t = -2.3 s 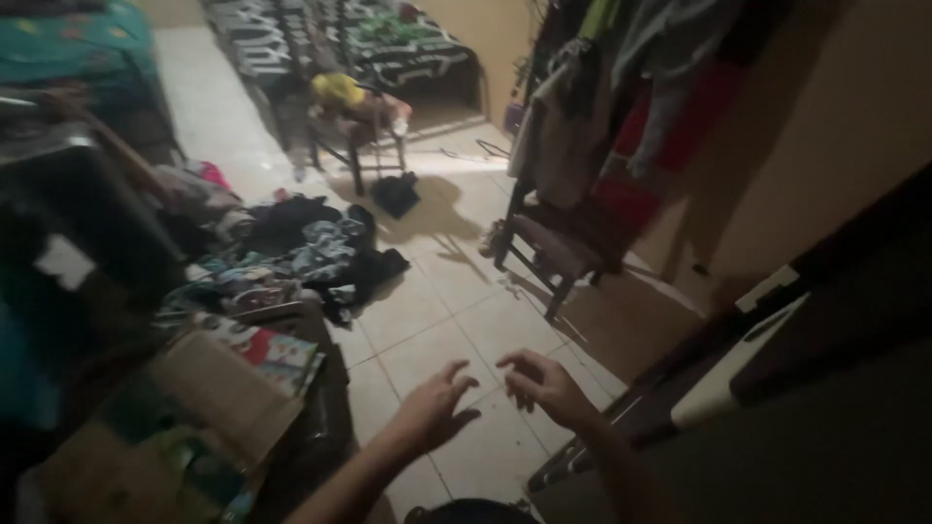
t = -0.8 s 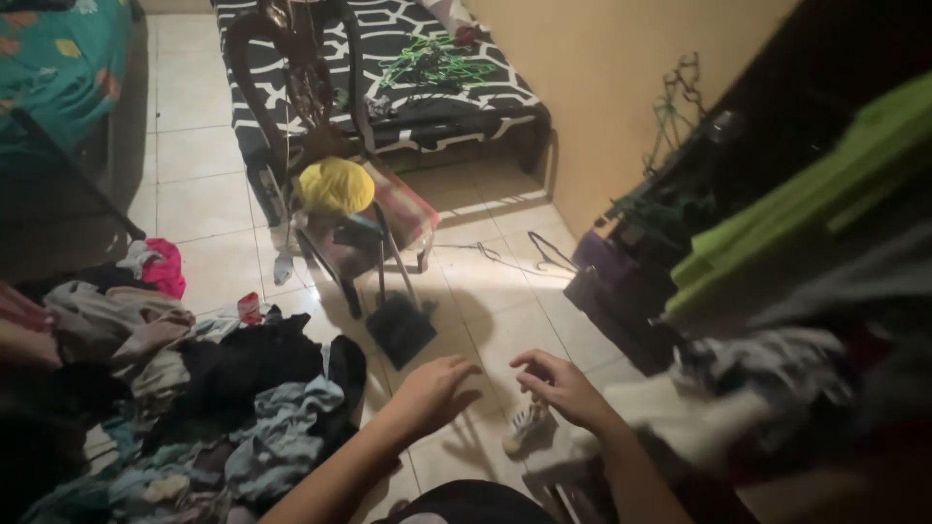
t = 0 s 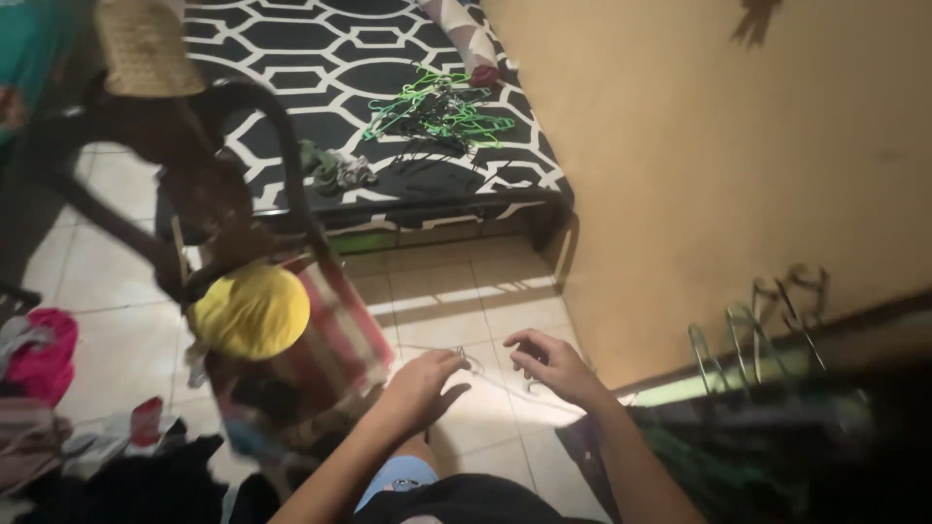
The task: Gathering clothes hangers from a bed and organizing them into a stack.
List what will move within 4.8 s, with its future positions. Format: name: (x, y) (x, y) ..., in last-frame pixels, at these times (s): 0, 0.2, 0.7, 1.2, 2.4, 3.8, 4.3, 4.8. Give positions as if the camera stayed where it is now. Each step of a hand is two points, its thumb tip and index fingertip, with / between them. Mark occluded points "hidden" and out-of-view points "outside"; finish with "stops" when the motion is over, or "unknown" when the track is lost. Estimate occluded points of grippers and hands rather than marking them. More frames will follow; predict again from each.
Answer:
mint green plastic hanger: (383, 119) (383, 119) (383, 119) (383, 119) (383, 119) (407, 163) (371, 139) (410, 119)
bunch of thin black hangers: hidden hidden (429, 157) (429, 157) (429, 157) (429, 157) (438, 167) (445, 132)
left hand: (468, 392)/(468, 369) (471, 280)/(473, 269) (473, 165)/(468, 146) (496, 102)/(487, 92) (402, 137)/(391, 135) (426, 157)/(411, 153) (383, 139)/(381, 145) (404, 108)/(407, 117)
right hand: (514, 358)/(508, 350) (520, 254)/(515, 252) (528, 142)/(524, 143) (514, 99)/(512, 102) (403, 131)/(397, 125) (410, 184)/(417, 175) (419, 173)/(428, 167) (451, 134)/(449, 138)

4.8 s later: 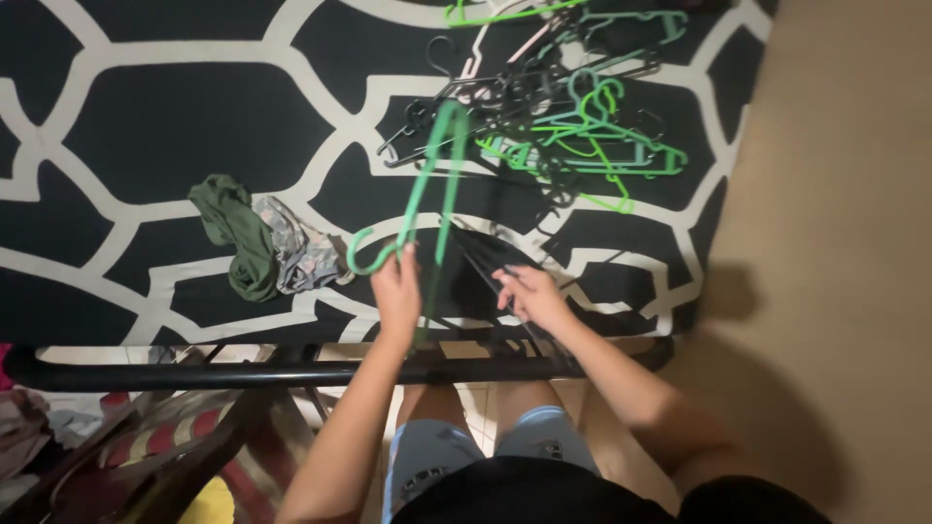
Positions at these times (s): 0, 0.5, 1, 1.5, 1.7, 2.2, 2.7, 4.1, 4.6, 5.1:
mint green plastic hanger: (430, 204) (492, 204) (409, 199) (432, 204) (444, 209) (465, 213) (393, 204) (397, 183) (415, 168) (364, 170)
bunch of thin black hangers: (492, 279) (524, 302) (524, 273) (505, 290) (505, 292) (500, 306) (479, 306) (405, 275) (422, 265) (399, 226)
thin black hanger: (572, 281) (576, 285) (580, 288) (573, 276) (565, 282) (548, 298) (476, 308) hidden hidden hidden
left hand: (406, 245)/(413, 247) (479, 273)/(476, 269) (457, 265)/(448, 275) (460, 271)/(452, 279) (460, 277)/(455, 270) (452, 275)/(454, 270) (403, 275)/(405, 271) (385, 245)/(382, 225) (411, 238)/(406, 219) (366, 232)/(358, 211)
right hand: (506, 277)/(498, 279) (557, 273)/(569, 258) (535, 251)/(534, 264) (530, 248)/(537, 263) (549, 256)/(554, 258) (559, 331)/(561, 330) (527, 257)/(534, 253) (580, 236)/(576, 238) (436, 217)/(437, 200) (459, 154)/(465, 131)

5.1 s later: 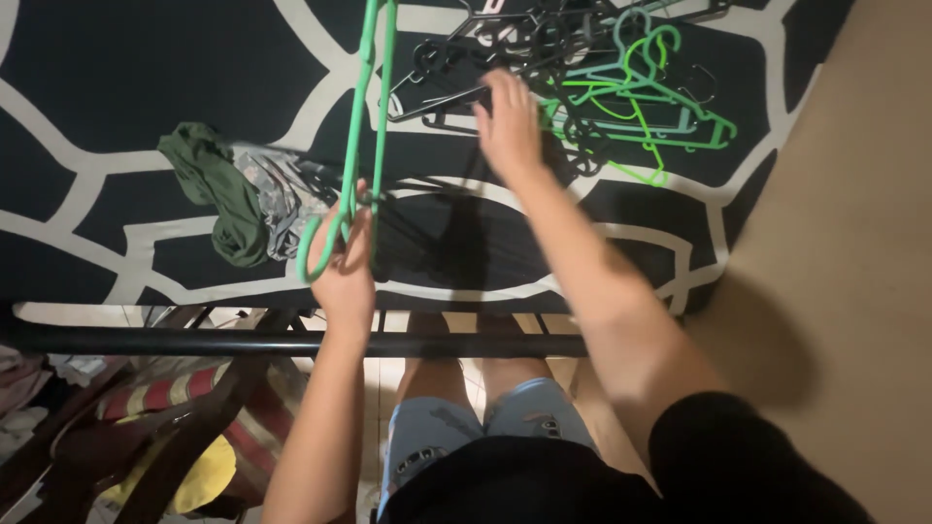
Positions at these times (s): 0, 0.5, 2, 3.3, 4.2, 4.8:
mint green plastic hanger: (364, 131) (355, 155) (478, 190) (364, 187) (432, 206) (460, 196)
bunch of thin black hangers: (408, 218) (389, 213) (387, 252) (390, 252) (386, 250) (428, 245)
black plastic hangers: (451, 80) (485, 175) (479, 193) (405, 246) hidden hidden
black clip hanger: (575, 134) (575, 134) (575, 134) (575, 134) (575, 134) (553, 154)
left hand: (366, 212)/(356, 186) (359, 235)/(351, 207) (442, 267)/(443, 244) (362, 252)/(357, 231) (411, 271)/(408, 255) (430, 263)/(429, 247)
right hand: (477, 107)/(486, 77) (524, 199)/(527, 179) (449, 173)/(468, 177) (506, 176)/(504, 162) (525, 214)/(519, 219) (533, 110)/(513, 131)

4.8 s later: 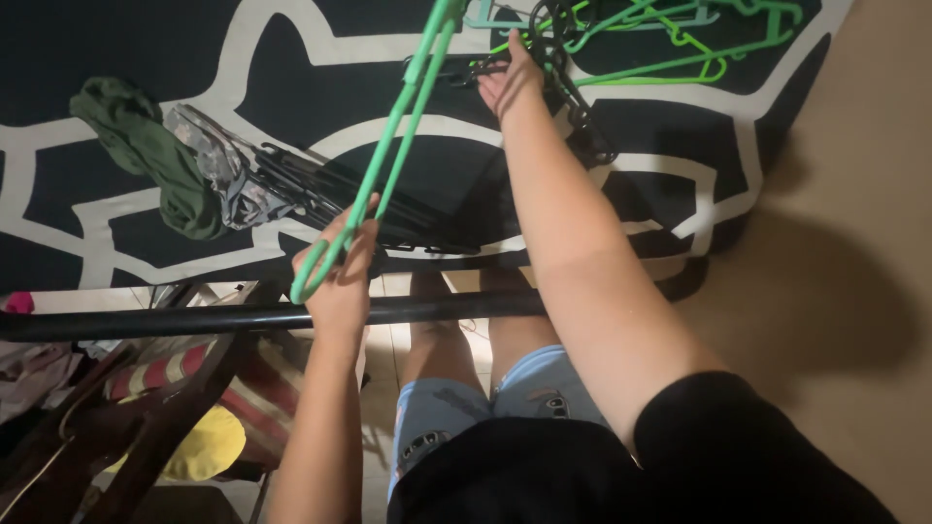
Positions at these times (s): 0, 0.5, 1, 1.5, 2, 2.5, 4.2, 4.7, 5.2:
mint green plastic hanger: (396, 138) (352, 130) (472, 149) (472, 165) (396, 148) (390, 112) (403, 72) (398, 56) (420, 49)
bunch of thin black hangers: (364, 204) (349, 196) (363, 211) (388, 228) (369, 208) (408, 200) (398, 145) (375, 118) (365, 97)
black clip hanger: (539, 80) (541, 133) (528, 253) (486, 204) (428, 245) (457, 173) hidden hidden hidden
lime green hanger: (626, 51) (626, 51) (626, 51) (626, 51) (626, 51) (626, 51) (402, 88) (388, 65) (387, 56)
green plastic hanger: (684, 41) (684, 41) (684, 41) (684, 41) (684, 41) (662, 78) outside outside outside
left hand: (370, 225)/(367, 206) (347, 208)/(340, 183) (414, 231)/(414, 203) (422, 249)/(427, 230) (395, 227)/(399, 213) (411, 168)/(419, 155) (415, 145)/(412, 146) (401, 136)/(403, 140) (412, 127)/(414, 128)
right hand: (515, 29)/(495, 60) (541, 103)/(536, 103) (507, 246)/(505, 253) (496, 191)/(487, 182) (541, 131)/(534, 98) (598, 57)/(599, 51) (558, 15)/(559, 2) unknown

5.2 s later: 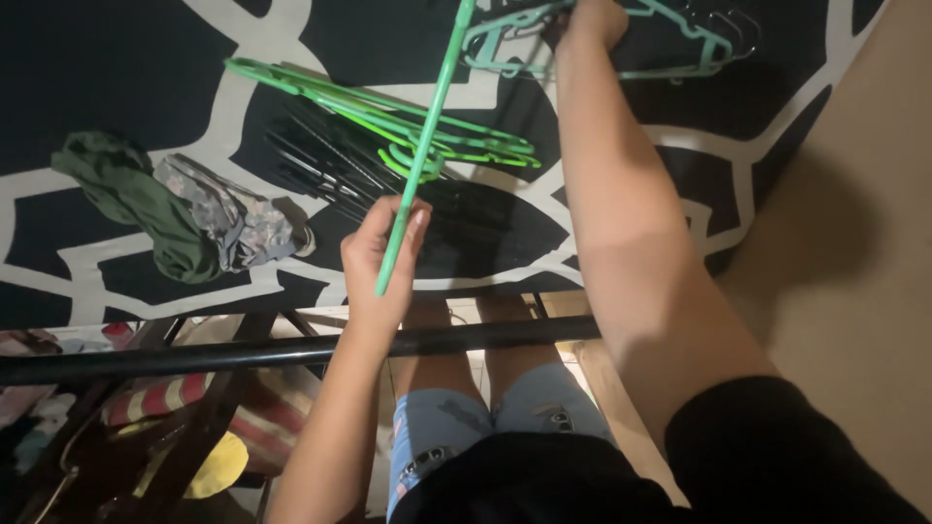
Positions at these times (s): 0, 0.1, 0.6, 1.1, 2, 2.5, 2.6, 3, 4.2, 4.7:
mint green plastic hanger: (430, 131) (433, 135) (464, 165) (570, 242) (391, 187) (389, 135) (396, 132) (403, 131) (496, 225) (482, 249)
bunch of thin black hangers: (371, 182) (375, 183) (376, 223) (410, 288) (345, 257) (327, 209) (328, 206) (322, 206) (409, 314) (401, 321)
lime green hanger: (393, 131) (389, 130) (388, 147) (420, 191) (332, 171) (353, 154) (358, 157) (362, 157) (389, 212) (390, 206)
green plastic hanger: (386, 111) (382, 110) (447, 209) (465, 324) (368, 262) (345, 150) (339, 135) (335, 138) (468, 368) (484, 413)
pale teal hanger with wire hangers: (600, 44) (605, 47) (700, 131) (490, 183) (396, 169) (375, 101) (378, 100) (382, 103) (437, 233) (459, 267)
teal and black hanger bunch: hidden hidden hidden hidden hidden hidden hidden (596, 35) (760, 260) (648, 244)
pale pink hanger: hidden hidden hidden hidden hidden hidden hidden (518, 59) (538, 117) (538, 117)
left hand: (422, 212)/(423, 211) (423, 212)/(425, 210) (439, 245)/(436, 229) (489, 332)/(484, 303) (395, 268)/(395, 251) (377, 232)/(377, 210) (381, 227)/(381, 206) (388, 224)/(385, 204) (445, 331)/(447, 314) (445, 333)/(445, 312)
right hand: outside outside/(587, 5) (640, 177)/(632, 177) (547, 251)/(544, 230) (525, 61)/(532, 32) unknown

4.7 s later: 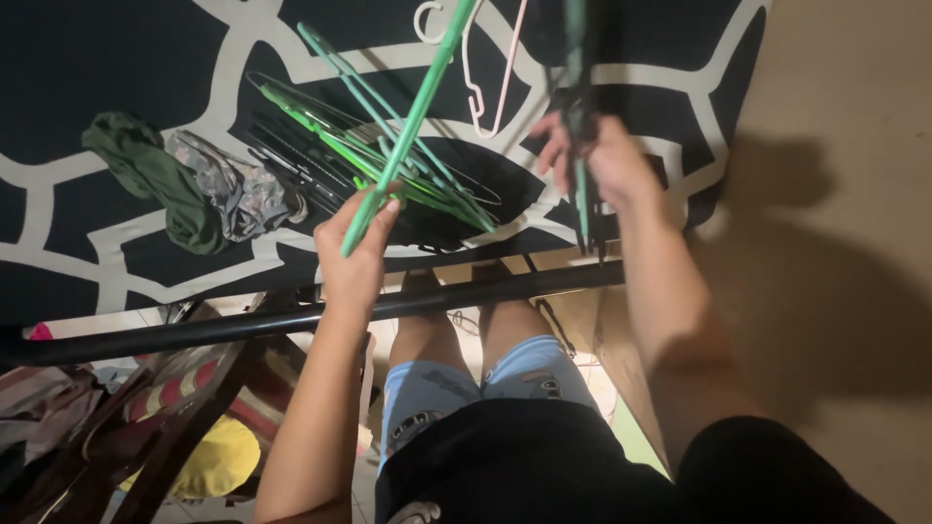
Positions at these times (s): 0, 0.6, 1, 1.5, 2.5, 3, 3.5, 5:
mint green plastic hanger: (415, 116) (437, 121) (476, 126) (340, 98) outside outside outside (354, 120)
bunch of thin black hangers: (349, 192) (361, 205) (336, 187) (348, 180) (245, 55) (228, 30) (229, 38) (288, 235)
lime green hanger: (364, 157) (368, 167) (357, 156) (334, 139) (229, 17) outside outside (294, 203)
green plastic hanger: (379, 157) (379, 164) (373, 160) (352, 139) (252, 19) outside outside (312, 199)
pale teal hanger with wire hangers: (393, 128) (389, 126) (384, 124) (340, 98) outside outside outside (314, 163)
teal and black hanger bunch: (580, 116) (447, 108) (480, 140) (333, 71) outside outside outside (318, 139)
pale pink hanger: (488, 61) (488, 61) (488, 61) (488, 61) outside outside outside (573, 58)
lime green hanger: hidden hidden hidden hidden outside outside outside (668, 13)
left hand: (393, 204)/(392, 188) (405, 207)/(404, 193) (418, 220)/(421, 200) (352, 170)/(358, 164) (281, 86)/(283, 84) (266, 66)/(273, 63) (267, 76)/(273, 69) (349, 233)/(351, 228)
right hand: (562, 114)/(540, 117) (494, 175)/(491, 182) (446, 168)/(465, 125) (445, 145)/(446, 102) outside unknown

